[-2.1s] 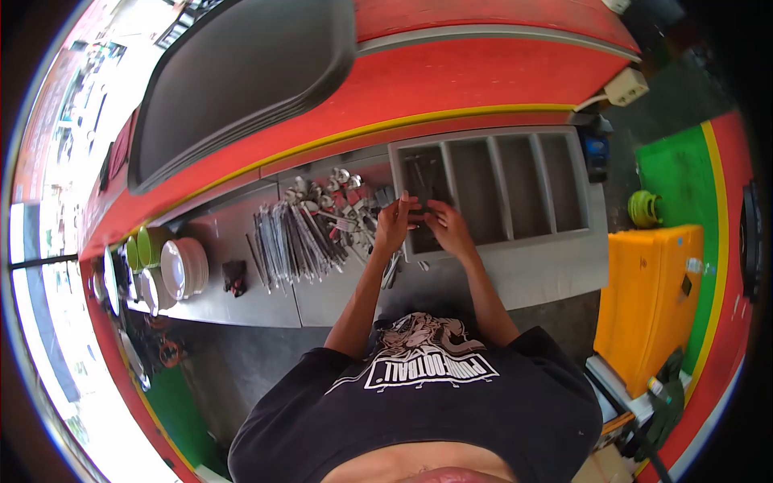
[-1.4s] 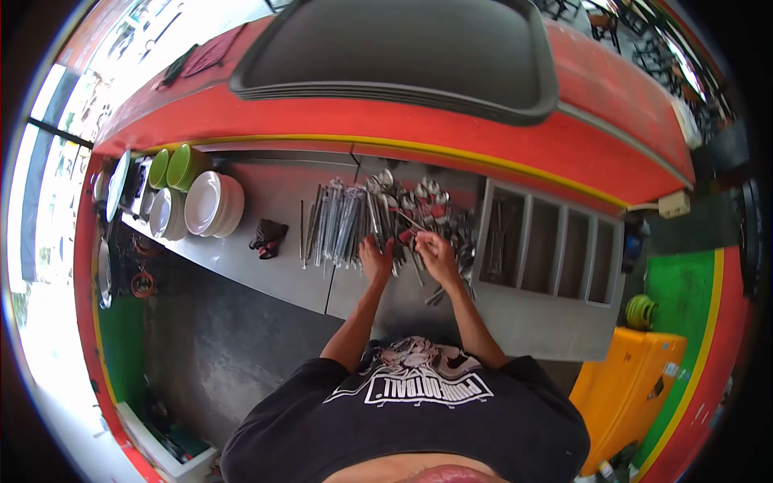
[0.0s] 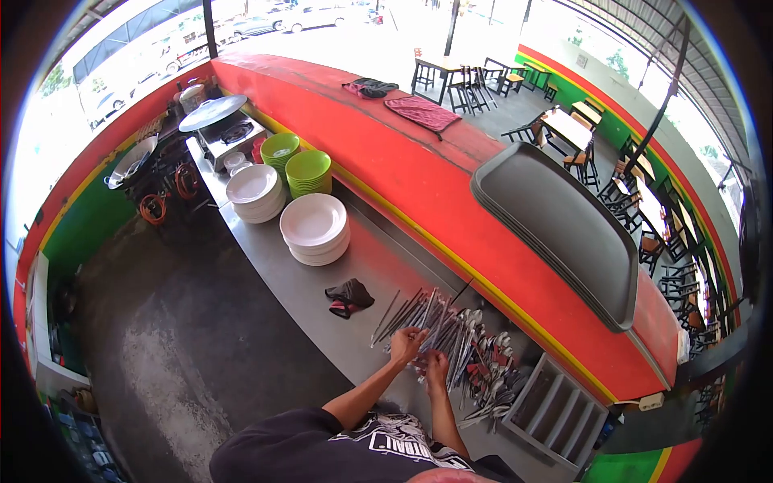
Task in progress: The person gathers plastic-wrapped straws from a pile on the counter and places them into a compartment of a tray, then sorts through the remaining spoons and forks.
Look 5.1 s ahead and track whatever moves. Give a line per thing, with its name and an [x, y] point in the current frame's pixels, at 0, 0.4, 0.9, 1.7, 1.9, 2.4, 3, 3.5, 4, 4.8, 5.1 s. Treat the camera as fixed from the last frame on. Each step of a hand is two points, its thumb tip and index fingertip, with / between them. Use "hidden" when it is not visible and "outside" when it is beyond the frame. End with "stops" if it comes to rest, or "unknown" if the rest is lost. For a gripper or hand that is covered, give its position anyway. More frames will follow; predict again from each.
bunch of plastic-wrapped straws: [435, 331] [464, 339] [521, 367] [540, 395] [542, 397] [547, 395] hidden hidden hidden hidden hidden
left hand: [428, 332]/[419, 333] [463, 353]/[456, 358] [514, 387]/[509, 389] [536, 407]/[525, 408] [538, 406]/[523, 408] [530, 401]/[521, 405] [460, 371]/[457, 377] [441, 364]/[433, 361] [433, 365]/[428, 365] [433, 366]/[427, 366] [439, 365]/[432, 362]
right hand: [429, 349]/[425, 351] [450, 363]/[439, 362] [504, 390]/[495, 389] [527, 412]/[518, 414] [527, 412]/[521, 413] [533, 409]/[541, 405] [464, 388]/[471, 381] [430, 375]/[440, 365] [428, 367]/[425, 366] [439, 373]/[431, 375] [442, 376]/[436, 378]

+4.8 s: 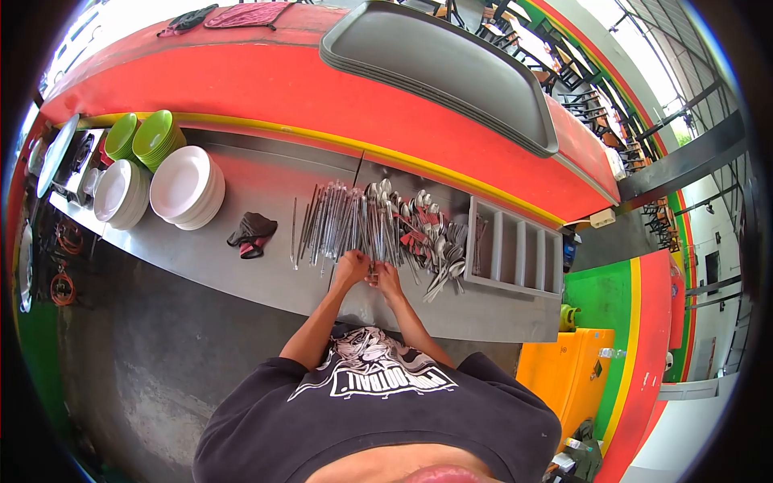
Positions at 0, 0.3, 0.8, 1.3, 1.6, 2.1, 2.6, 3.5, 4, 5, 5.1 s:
bunch of plastic-wrapped straws: [368, 232] [373, 232] [385, 232] [440, 226] [484, 232] [490, 236] [496, 241] hidden hidden hidden hidden
left hand: [367, 256]/[362, 259] [372, 253]/[364, 253] [387, 252]/[376, 249] [443, 253]/[439, 260] [487, 253]/[482, 261] [491, 254]/[483, 260] [497, 255]/[488, 261] [390, 247]/[381, 246] [391, 245]/[385, 246] [400, 255]/[392, 254] [400, 252]/[392, 255]
right hand: [377, 260]/[371, 266] [382, 262]/[377, 266] [395, 262]/[389, 267] [439, 261]/[427, 266] [480, 262]/[468, 265] [494, 260]/[493, 258] [497, 263]/[506, 252] [395, 257]/[403, 249] [395, 253]/[399, 254] [400, 258]/[399, 265] [401, 259]/[398, 267]

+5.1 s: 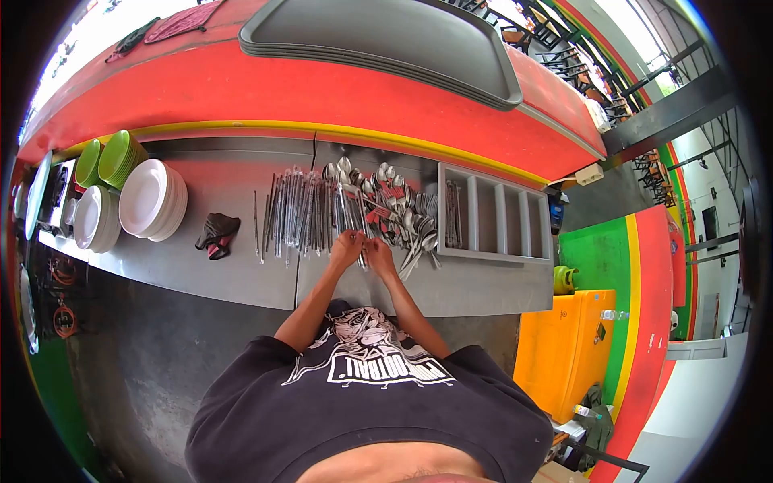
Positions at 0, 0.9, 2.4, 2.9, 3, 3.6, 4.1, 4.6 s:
bunch of plastic-wrapped straws: [353, 215] [390, 218] [471, 204] [469, 211] [469, 211] hidden hidden hidden
left hand: [363, 232]/[356, 236] [394, 235]/[392, 243] [478, 227]/[473, 229] [465, 226]/[460, 224] [461, 223]/[459, 222] [369, 249]/[354, 241] [357, 250]/[350, 248] [350, 250]/[343, 256]
right hand: [367, 239]/[365, 248] [392, 257]/[382, 265] [483, 233]/[474, 243] [486, 243]/[477, 252] [483, 243]/[474, 253] [395, 248]/[394, 252] [354, 270]/[361, 263] [342, 263]/[347, 267]

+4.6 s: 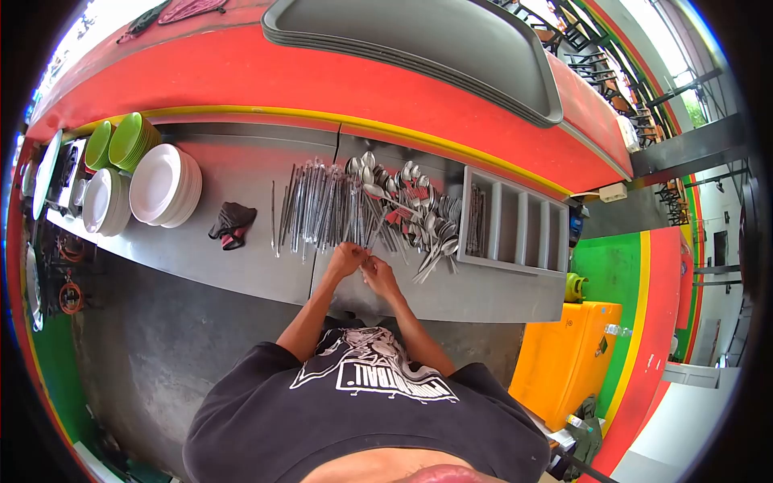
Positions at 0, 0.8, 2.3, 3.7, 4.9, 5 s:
bunch of plastic-wrapped straws: [367, 225] [335, 216] [493, 220] hidden hidden hidden
left hand: [369, 251]/[361, 256] [350, 239]/[347, 243] [497, 244]/[490, 243] [392, 243]/[386, 243] [364, 251]/[362, 255] [363, 251]/[360, 255]
right hand: [360, 263]/[365, 267] [351, 253]/[350, 257] [498, 253]/[487, 261] [419, 253]/[418, 248] [362, 248]/[363, 261] [361, 253]/[363, 264]

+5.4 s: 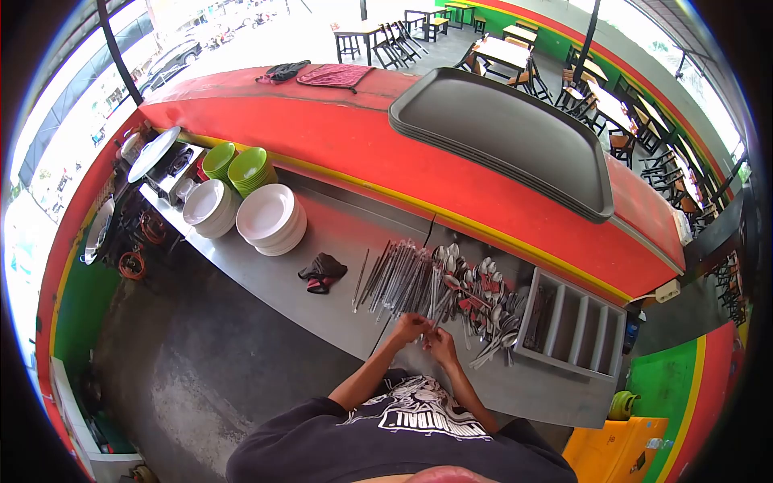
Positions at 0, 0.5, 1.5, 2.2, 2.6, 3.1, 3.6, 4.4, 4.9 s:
bunch of plastic-wrapped straws: [434, 302] [468, 296] [559, 317] [556, 322] hidden hidden hidden hidden hidden
left hand: [431, 321]/[428, 327] [456, 307]/[448, 304] [553, 339]/[543, 342] [547, 336]/[537, 332] [513, 339]/[508, 338] [441, 333]/[436, 323] [429, 327]/[432, 313] [426, 315]/[423, 317] [441, 311]/[442, 322]
right hand: [427, 329]/[425, 337] [456, 335]/[452, 339] [547, 349]/[540, 351] [556, 349]/[556, 342] [535, 349]/[527, 345] [457, 336]/[452, 336] [433, 317]/[430, 320] [434, 325]/[430, 329] [430, 335]/[425, 341]

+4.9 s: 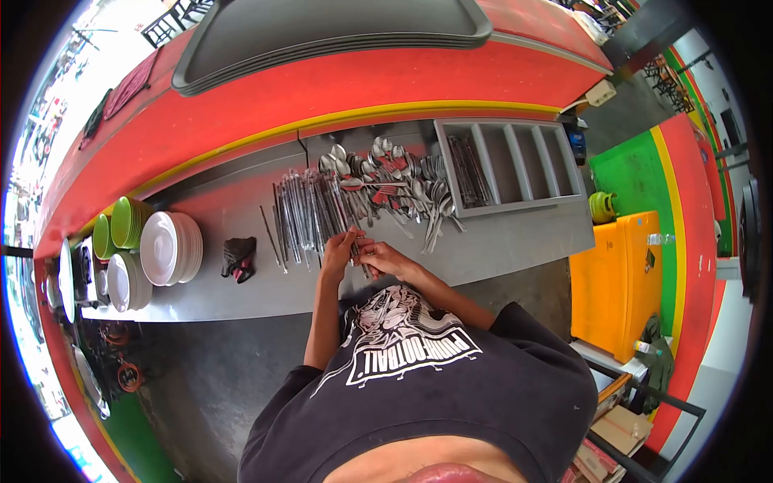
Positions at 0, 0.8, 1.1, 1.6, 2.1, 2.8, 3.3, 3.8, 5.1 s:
bunch of plastic-wrapped straws: [343, 215] [435, 174] [470, 163] [479, 158] [480, 159] hidden hidden hidden hidden
bunch of plastic-wrapped straws: hidden hidden hidden hidden hidden hidden [347, 215] [342, 215] [370, 207]
left hand: [353, 226]/[364, 234] [448, 196]/[454, 204] [477, 188]/[479, 193] [481, 183]/[477, 187] [493, 184]/[483, 190] [412, 220]/[412, 220] [366, 247]/[357, 239] [356, 237]/[355, 241] [385, 223]/[386, 228]
right hand: [357, 257]/[357, 265] [448, 224]/[440, 230] [481, 206]/[474, 213] [495, 197]/[484, 199] [499, 198]/[488, 191] [478, 215]/[472, 213] [381, 247]/[377, 245] [364, 244]/[360, 245] [402, 245]/[399, 250]

